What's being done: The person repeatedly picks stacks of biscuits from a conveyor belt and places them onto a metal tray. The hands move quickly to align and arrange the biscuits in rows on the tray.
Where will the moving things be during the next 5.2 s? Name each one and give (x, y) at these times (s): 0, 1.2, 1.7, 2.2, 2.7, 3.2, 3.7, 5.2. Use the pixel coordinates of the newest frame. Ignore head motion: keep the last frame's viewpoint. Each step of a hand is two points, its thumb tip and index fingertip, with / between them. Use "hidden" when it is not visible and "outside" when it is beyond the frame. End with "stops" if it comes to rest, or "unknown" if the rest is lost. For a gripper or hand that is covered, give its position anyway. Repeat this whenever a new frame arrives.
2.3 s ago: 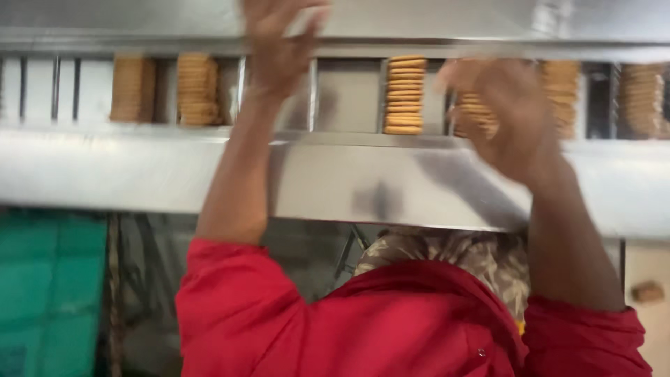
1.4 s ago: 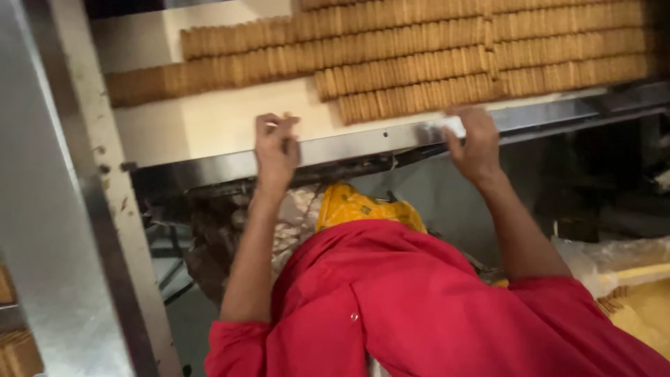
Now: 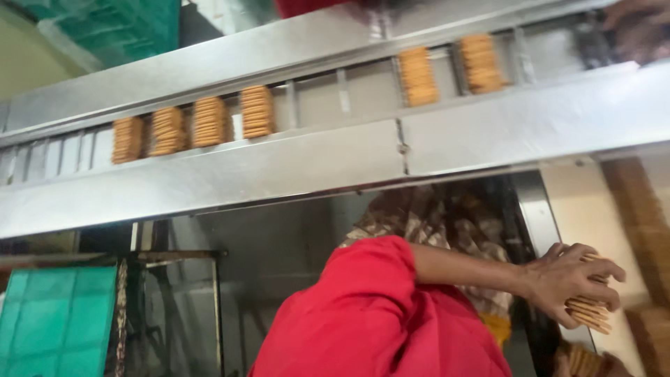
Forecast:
stack of golden biscuits: (588, 296) (212, 69) (258, 67) hidden hidden hidden hidden hidden
stack of golden biscuits: hidden (328, 100) (307, 60) hidden hidden hidden hidden hidden
stack of golden biscuits: hidden hidden hidden (634, 261) (604, 289) (557, 250) (535, 263) hidden
stack of golden biscuits: hidden hidden hidden (665, 327) (623, 347) (587, 316) (575, 317) hidden
left hand: (576, 332)/(609, 309) (223, 95)/(224, 63) (210, 77)/(176, 30) (417, 162)/(424, 145) (552, 293)/(605, 281) (562, 280)/(579, 258) (529, 292)/(564, 268) unknown

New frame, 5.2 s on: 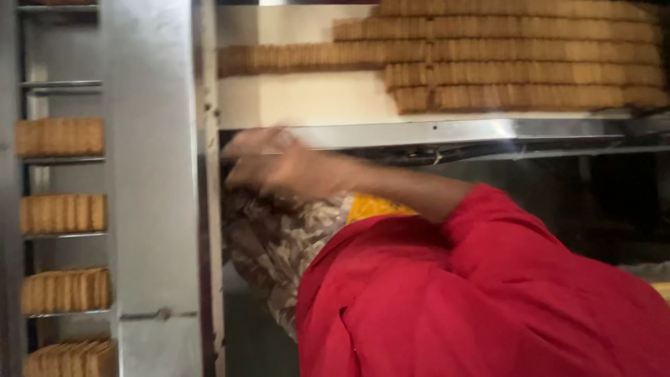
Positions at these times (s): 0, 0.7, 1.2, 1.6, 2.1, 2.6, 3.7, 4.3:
stack of golden biscuits: (421, 99) (421, 99) (425, 127) (422, 120) (405, 110) outside hidden hidden
stack of golden biscuits: (476, 98) (476, 98) (485, 126) (483, 129) (463, 125) (252, 210) hidden hidden
right hand: (272, 182)/(253, 167) (472, 122)/(485, 101) (524, 134)/(520, 105) (462, 143)/(475, 116) (443, 153)/(439, 122) (256, 273)/(206, 260) (409, 177)/(404, 159) (483, 122)/(480, 100)

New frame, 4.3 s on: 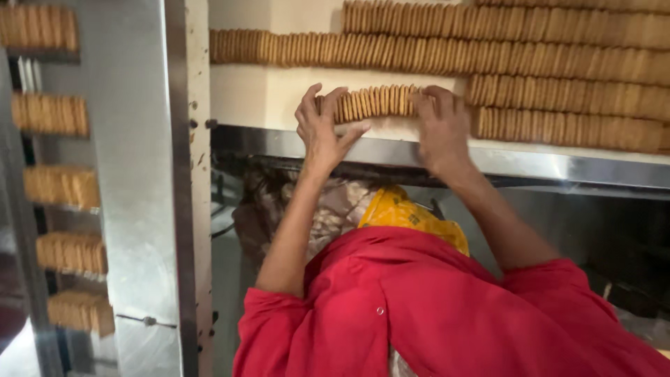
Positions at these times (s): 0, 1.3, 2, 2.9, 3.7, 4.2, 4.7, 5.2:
stack of golden biscuits: (343, 106) (38, 324) outside hidden hidden hidden hidden hidden
stack of golden biscuits: (398, 101) (170, 258) outside hidden hidden hidden hidden hidden
stack of golden biscuits: hidden hidden hidden (420, 169) (416, 147) (315, 227) outside outside
stack of golden biscuits: hidden hidden hidden (488, 174) (492, 158) (433, 210) (83, 348) (39, 366)
left hand: (368, 126)/(348, 90) (91, 311)/(70, 312) (81, 323)/outside (407, 203)/(416, 165) (447, 154)/(427, 118) (348, 246)/(330, 227) outside outside
right hand: (416, 116)/(412, 92) (218, 242)/(187, 212) (130, 245)/(71, 231) (516, 191)/(531, 163) (458, 167)/(498, 138) (400, 210)/(412, 180) (135, 351)/(62, 361) (99, 372)/outside

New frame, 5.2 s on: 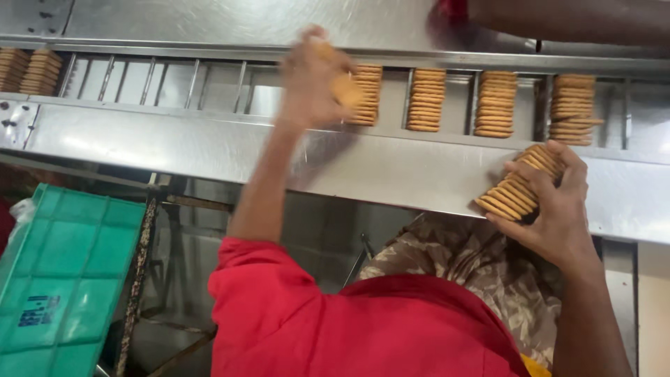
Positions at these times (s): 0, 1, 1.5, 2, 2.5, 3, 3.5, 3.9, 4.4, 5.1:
stack of golden biscuits: hidden outside outside outside outside outside outside outside (377, 180) (456, 259)
stack of golden biscuits: hidden outside outside outside outside outside outside outside (583, 347) hidden
left hand: (357, 121)/(354, 81) (507, 197)/(521, 172) outside outside outside outside outside outside (370, 210)/(384, 169) (497, 299)/(515, 259)
right hand: (490, 220)/(508, 167) (470, 297)/(467, 274) outside outside outside outside outside outside (472, 280)/(498, 251) (562, 309)/(591, 279)

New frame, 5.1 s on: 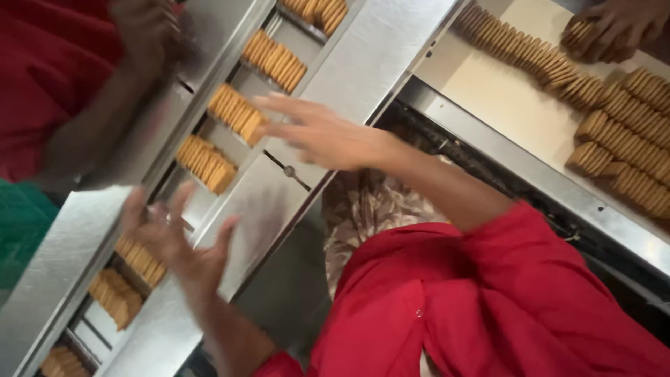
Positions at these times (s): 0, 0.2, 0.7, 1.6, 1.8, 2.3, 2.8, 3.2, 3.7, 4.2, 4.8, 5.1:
stack of golden biscuits: hidden (571, 134) (571, 134) (560, 138) (554, 138) (539, 131) (523, 129) (485, 136) (2, 301) (65, 289) hidden hidden
stack of golden biscuits: hidden hidden (581, 163) (602, 169) (590, 167) (572, 157) (568, 168) (563, 177) (359, 164) (141, 225) hidden hidden
stack of golden biscuits: hidden hidden hidden hidden hidden hidden hidden hidden hidden hidden (495, 82) (504, 94)
stack of golden biscuits: hidden hidden hidden hidden hidden hidden hidden hidden hidden hidden (550, 103) (552, 120)
left hand: (236, 220)/(188, 198) (359, 169)/(351, 146) (549, 155)/(549, 136) (509, 167)/(526, 136) (508, 168)/(526, 138) (531, 164)/(529, 134) (516, 157)/(529, 130) (503, 158)/(506, 124) (85, 257)/(25, 259) (134, 291)/(90, 257) (340, 203)/(332, 189) (492, 139)/(505, 92)
right hand: (300, 159)/(262, 133) (409, 176)/(399, 163) (570, 195)/(599, 176) (609, 194)/(628, 171) (607, 191)/(612, 167) (522, 171)/(551, 145) (529, 182)/(546, 165) (539, 183)/(568, 169) (351, 188)/(348, 158) (184, 248)/(138, 239) (458, 157)/(461, 138) (556, 154)/(584, 117)

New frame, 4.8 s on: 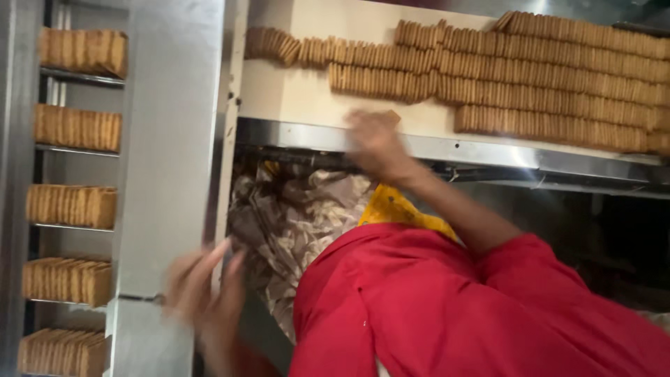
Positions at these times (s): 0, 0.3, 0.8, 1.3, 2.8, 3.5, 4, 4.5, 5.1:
single rectangular biscuit: (389, 118) (389, 118) (389, 118) (389, 118) (389, 118) (409, 152) hidden hidden hidden
stack of golden biscuits: (354, 81) (370, 87) (359, 104) (358, 89) outside hidden hidden hidden hidden
stack of golden biscuits: (406, 86) (423, 95) (412, 95) (422, 93) outside hidden hidden hidden hidden
stack of golden biscuits: hidden hidden hidden hidden (465, 149) (465, 149) (446, 155) (415, 146) outside
stack of golden biscuits: hidden hidden hidden hidden (522, 158) (522, 158) (494, 163) (478, 153) (271, 271)
left hand: (235, 247)/(218, 239) (380, 127)/(373, 84) (380, 112)/(365, 88) (398, 94)/(377, 73) outside (407, 165)/(414, 141) (439, 178)/(434, 148) (438, 142)/(424, 119) outside
right hand: (350, 158)/(345, 140) (442, 122)/(451, 83) (398, 125)/(398, 87) (395, 106)/(410, 78) (249, 287)/(199, 303) (516, 179)/(549, 147) (466, 183)/(472, 159) (452, 161)/(461, 143) (302, 265)/(282, 245)

